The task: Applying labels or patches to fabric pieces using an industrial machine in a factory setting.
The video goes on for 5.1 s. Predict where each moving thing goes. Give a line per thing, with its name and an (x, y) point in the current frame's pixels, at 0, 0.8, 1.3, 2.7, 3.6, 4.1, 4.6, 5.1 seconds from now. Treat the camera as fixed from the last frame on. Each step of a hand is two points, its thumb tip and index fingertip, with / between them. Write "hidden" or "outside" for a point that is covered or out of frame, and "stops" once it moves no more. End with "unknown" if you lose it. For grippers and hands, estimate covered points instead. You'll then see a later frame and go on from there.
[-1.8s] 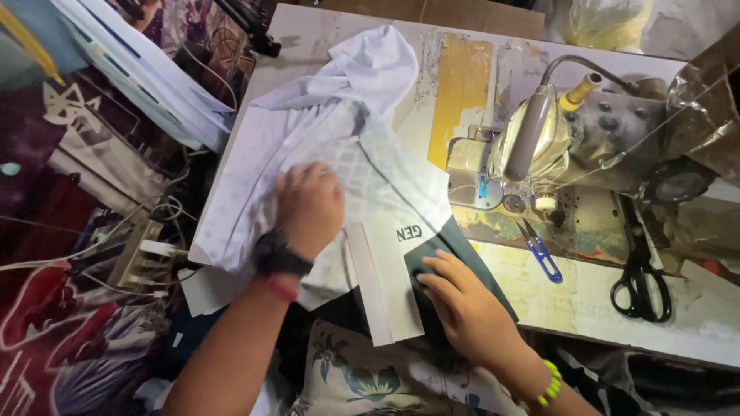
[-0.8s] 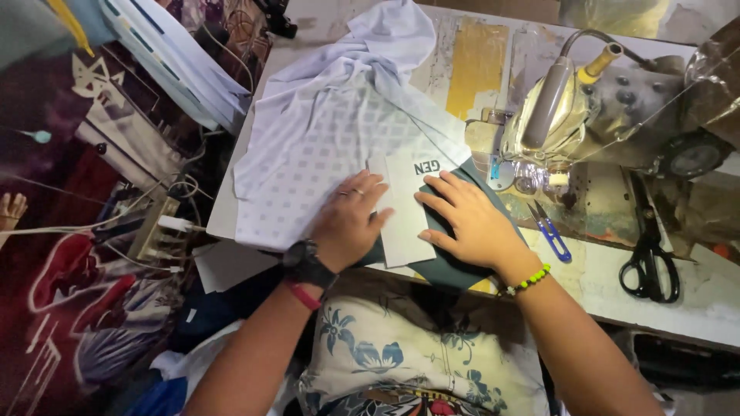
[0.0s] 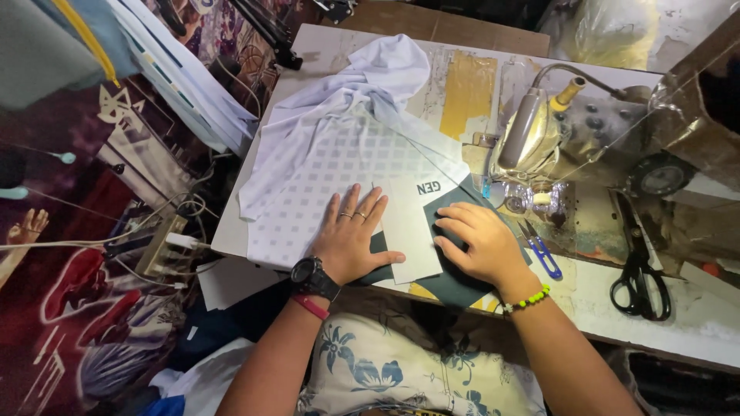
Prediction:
right hand: (437, 240)/(438, 224) (453, 221)/(471, 232) stops

